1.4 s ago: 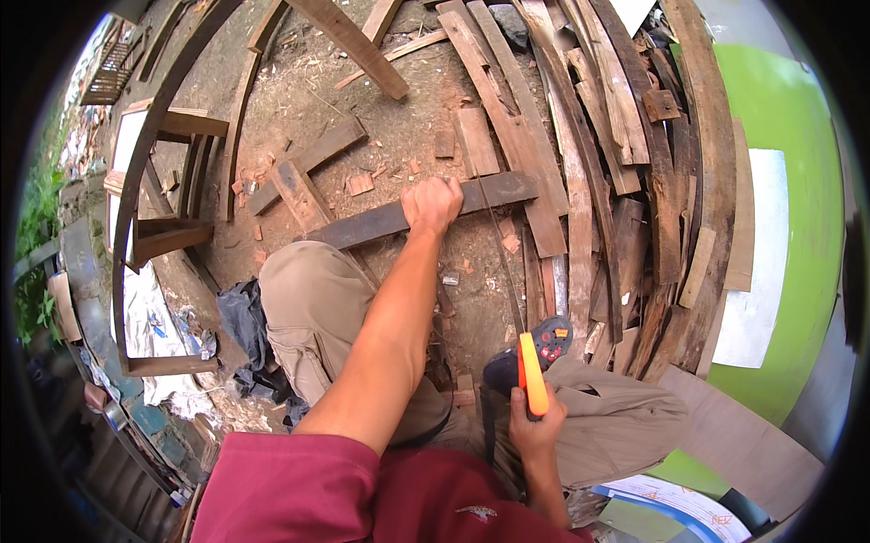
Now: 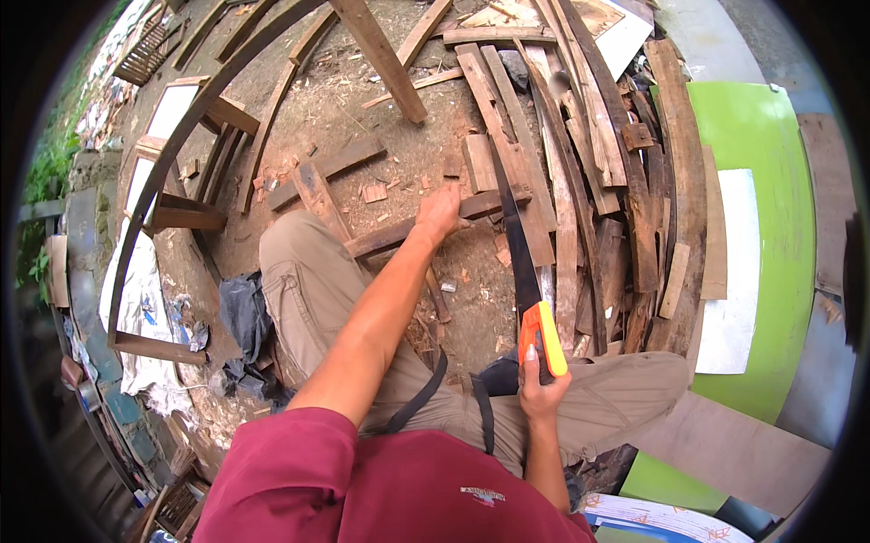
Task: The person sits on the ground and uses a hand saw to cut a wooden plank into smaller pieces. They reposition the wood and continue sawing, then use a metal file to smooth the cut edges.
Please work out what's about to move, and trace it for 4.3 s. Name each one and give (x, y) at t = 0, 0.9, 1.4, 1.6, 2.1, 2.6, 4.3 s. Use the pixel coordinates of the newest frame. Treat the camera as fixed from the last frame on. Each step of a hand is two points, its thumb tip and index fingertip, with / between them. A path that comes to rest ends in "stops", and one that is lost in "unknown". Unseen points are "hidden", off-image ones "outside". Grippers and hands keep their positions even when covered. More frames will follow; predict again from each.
hand saw with orange and yellow handle: (530, 299) (514, 279) (528, 300) (520, 281) (528, 321) (526, 307) (511, 278)
dark wooden plank with a white paint streak: (435, 220) (433, 222) (428, 226) (424, 227) (419, 229) stops
left hand: (468, 220)/(454, 184) (452, 224)/(441, 211) (456, 230)/(441, 215) (454, 231)/(439, 219) stops
right hand: (528, 346)/(528, 350) (515, 327)/(521, 334) (530, 348)/(533, 347) (521, 326)/(523, 331) (529, 365)/(528, 369) (524, 336)/(525, 342) (512, 323)/(519, 335)

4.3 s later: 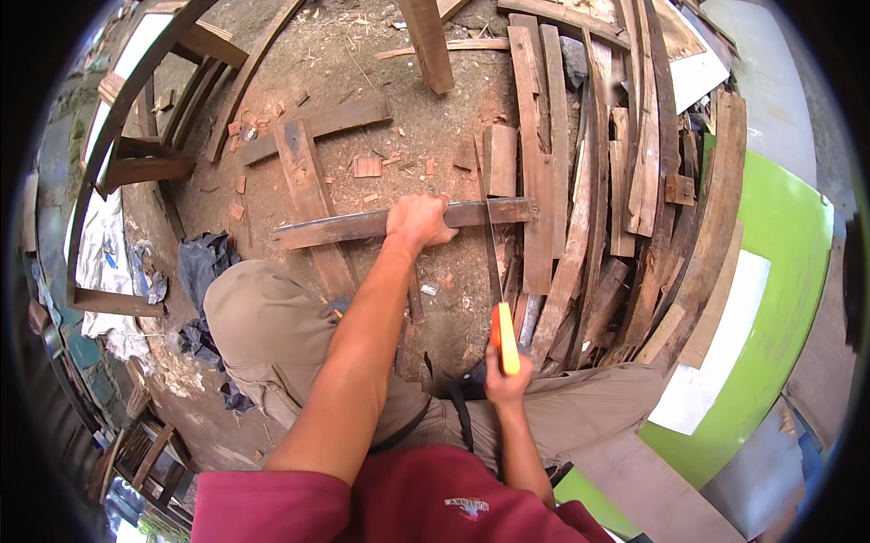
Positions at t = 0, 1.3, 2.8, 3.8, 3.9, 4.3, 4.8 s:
hand saw with orange and yellow handle: (499, 301) (495, 292) (572, 283) (537, 273) (529, 273) (506, 288) (509, 272)
dark wooden plank with a white paint streak: (405, 220) (396, 186) (409, 202) (426, 193) (424, 193) (419, 198) (413, 199)
left hand: (450, 233)/(438, 213) (441, 157)/(422, 169) (461, 227)/(437, 184) (472, 188)/(442, 163) (464, 163)/(440, 161) (450, 170)/(425, 160) (454, 173)/(430, 176)
right hand: (488, 351)/(492, 365) (483, 344)/(486, 353) (542, 321)/(539, 330) (516, 319)/(522, 318) (510, 321)/(514, 320) (496, 338)/(501, 340) (500, 319)/(504, 323)

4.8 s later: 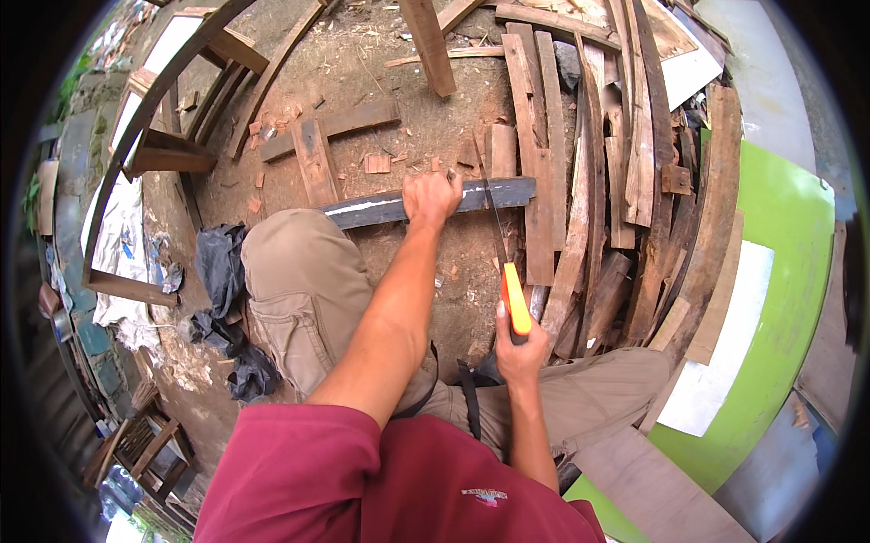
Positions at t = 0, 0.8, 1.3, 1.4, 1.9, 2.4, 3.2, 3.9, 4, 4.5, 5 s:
hand saw with orange and yellow handle: (507, 265) (514, 348) (506, 270) (496, 216) (497, 231) (501, 257) (496, 240) (519, 337) (523, 349) (524, 349) (535, 354)
dark wooden plank with a white paint streak: (420, 202) (411, 210) (414, 211) (417, 210) (416, 211) (412, 212) (414, 203) (419, 196) (422, 194) (443, 189) (458, 195)
left hand: (458, 177)/(436, 181) (451, 180)/(437, 194) (454, 182)/(439, 193) (457, 184)/(442, 196) (454, 185)/(441, 197) (452, 183)/(437, 194) (451, 169)/(438, 180) (447, 166)/(433, 177) (447, 166)/(432, 179) (479, 156)/(461, 169) (505, 169)/(482, 182)
right hand: (499, 309)/(503, 315) (504, 383)/(504, 378) (496, 319)/(496, 319) (489, 266)/(488, 267) (487, 282)/(490, 285) (492, 311)/(493, 314) (487, 287)/(487, 284) (506, 384)/(509, 379) (515, 400)/(517, 394) (506, 398)/(509, 397) (515, 400)/(518, 402)

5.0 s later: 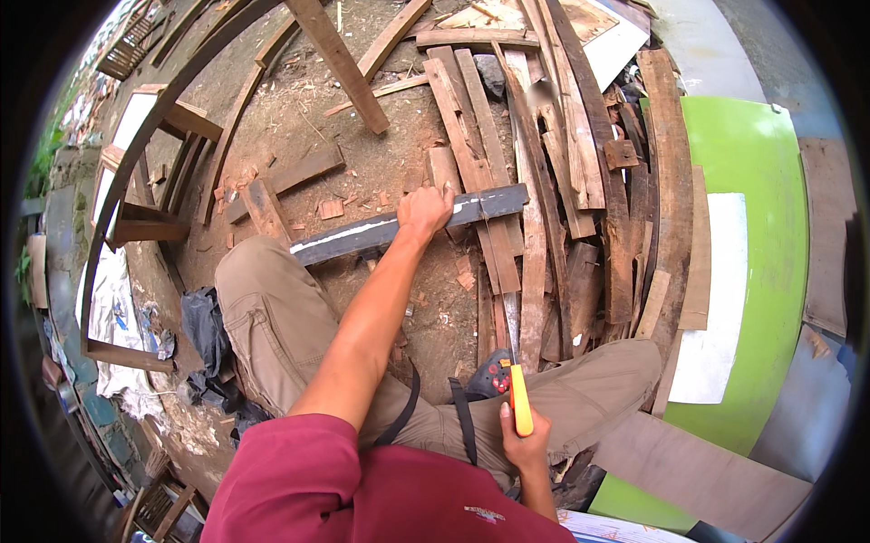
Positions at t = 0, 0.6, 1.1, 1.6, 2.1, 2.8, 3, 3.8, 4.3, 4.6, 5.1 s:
hand saw with orange and yellow handle: (513, 358) (531, 348) (548, 345) (505, 348) (498, 302) (506, 343) (471, 248) (471, 274) (467, 269) (474, 256) (476, 249)
dark wooden plank with a white paint streak: (412, 223) (416, 217) (419, 201) (385, 222) (386, 223) (390, 227) (392, 225) (395, 234) (388, 238) (386, 231) (380, 215)
left hand: (450, 187)/(433, 205) (441, 187)/(428, 201) (461, 167)/(443, 184) (420, 187)/(404, 201) (421, 190)/(404, 206) (417, 194)/(402, 211) (418, 192)/(404, 207) (423, 203)/(411, 212) (417, 189)/(404, 180) (436, 215)/(418, 194) (413, 230)/(410, 213)
right hand: (501, 407)/(505, 410) (529, 394)/(534, 407) (544, 401)/(545, 408) (502, 400)/(505, 397) (493, 355)/(496, 362) (502, 379)/(505, 380) (472, 298)/(472, 300) (461, 319)/(464, 326) (461, 314)/(463, 321) (473, 301)/(475, 298) (468, 295)/(472, 299)

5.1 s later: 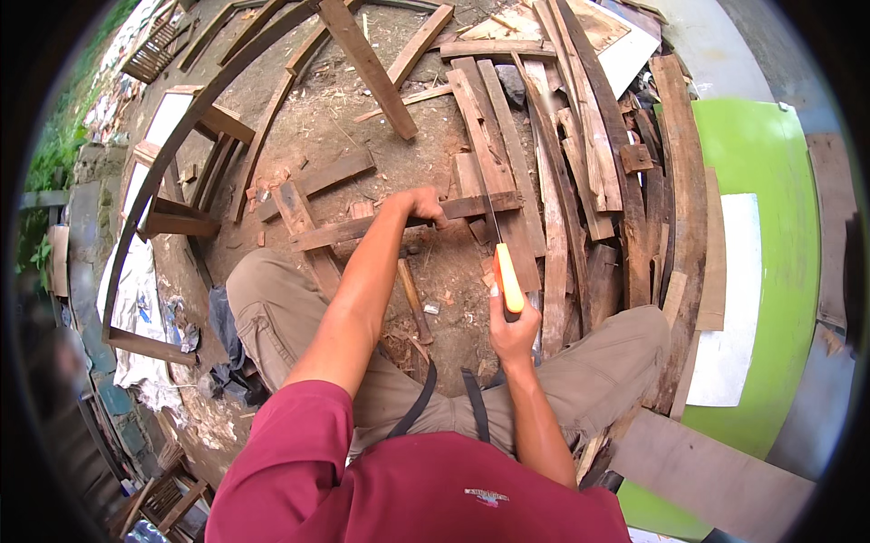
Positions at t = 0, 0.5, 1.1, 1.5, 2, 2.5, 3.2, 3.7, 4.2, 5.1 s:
hand saw with orange and yellow handle: (500, 246) (499, 258) (480, 215) (488, 239) (485, 231) (520, 331) (515, 297) (488, 216) (482, 215) (470, 190)
left hand: (440, 231)/(437, 216) (445, 230)/(426, 213) (448, 232)/(427, 217) (447, 230)/(424, 217) (448, 223)/(425, 212) (445, 222)/(424, 211) (444, 215)/(424, 205) (443, 207)/(420, 198) (452, 213)/(415, 201) (428, 173)/(417, 193)
right hand: (493, 289)/(497, 293) (497, 306)/(499, 304) (480, 253)/(480, 262) (487, 283)/(488, 288) (480, 272)/(480, 270) (520, 368)/(517, 372) (516, 349)/(515, 349) (485, 257)/(485, 258) (480, 259)/(481, 260) (474, 237)/(476, 240)

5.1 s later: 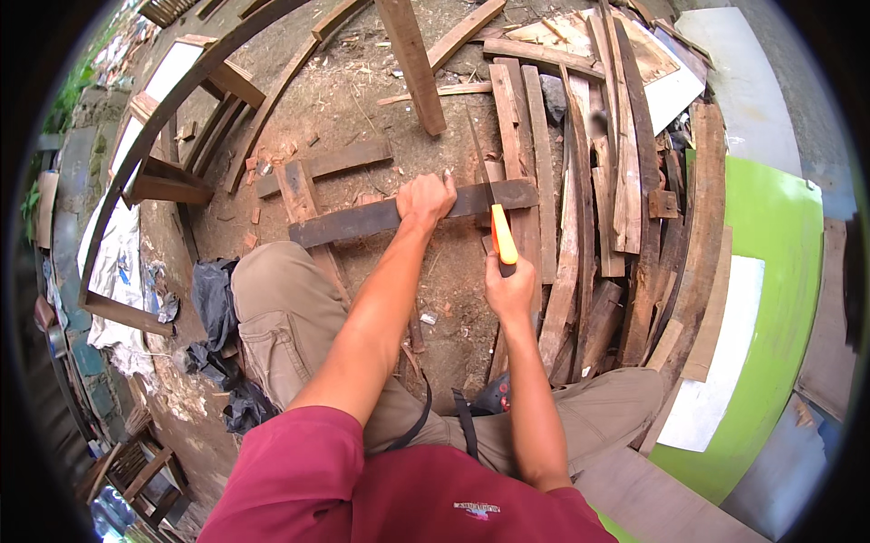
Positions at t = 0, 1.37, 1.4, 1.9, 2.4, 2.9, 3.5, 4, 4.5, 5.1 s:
hand saw with orange and yellow handle: (496, 208) (511, 362) (514, 347) (513, 330) (500, 333) (489, 359) (483, 392) (499, 326) (492, 336) (539, 399)
dark wooden plank with a white paint streak: (413, 210) (415, 226) (418, 227) (415, 216) (415, 216) (411, 241) (408, 252) (410, 244) stops
left hand: (450, 176)/(433, 194) (453, 195)/(435, 205) (455, 194)/(437, 205) (452, 184)/(435, 196) (451, 185)/(434, 197) (453, 215)/(431, 223) (451, 230)/(431, 239) (450, 218)/(427, 213) (453, 217)/(432, 215) (448, 253)/(455, 215)
right hand: (492, 258)/(492, 261) (502, 388)/(502, 380) (506, 391)/(507, 381) (503, 377)/(502, 373) (487, 373)/(486, 375) (472, 403)/(472, 403) (470, 427)/(468, 432) (488, 368)/(488, 382) (483, 365)/(481, 368) (507, 456)/(503, 466)

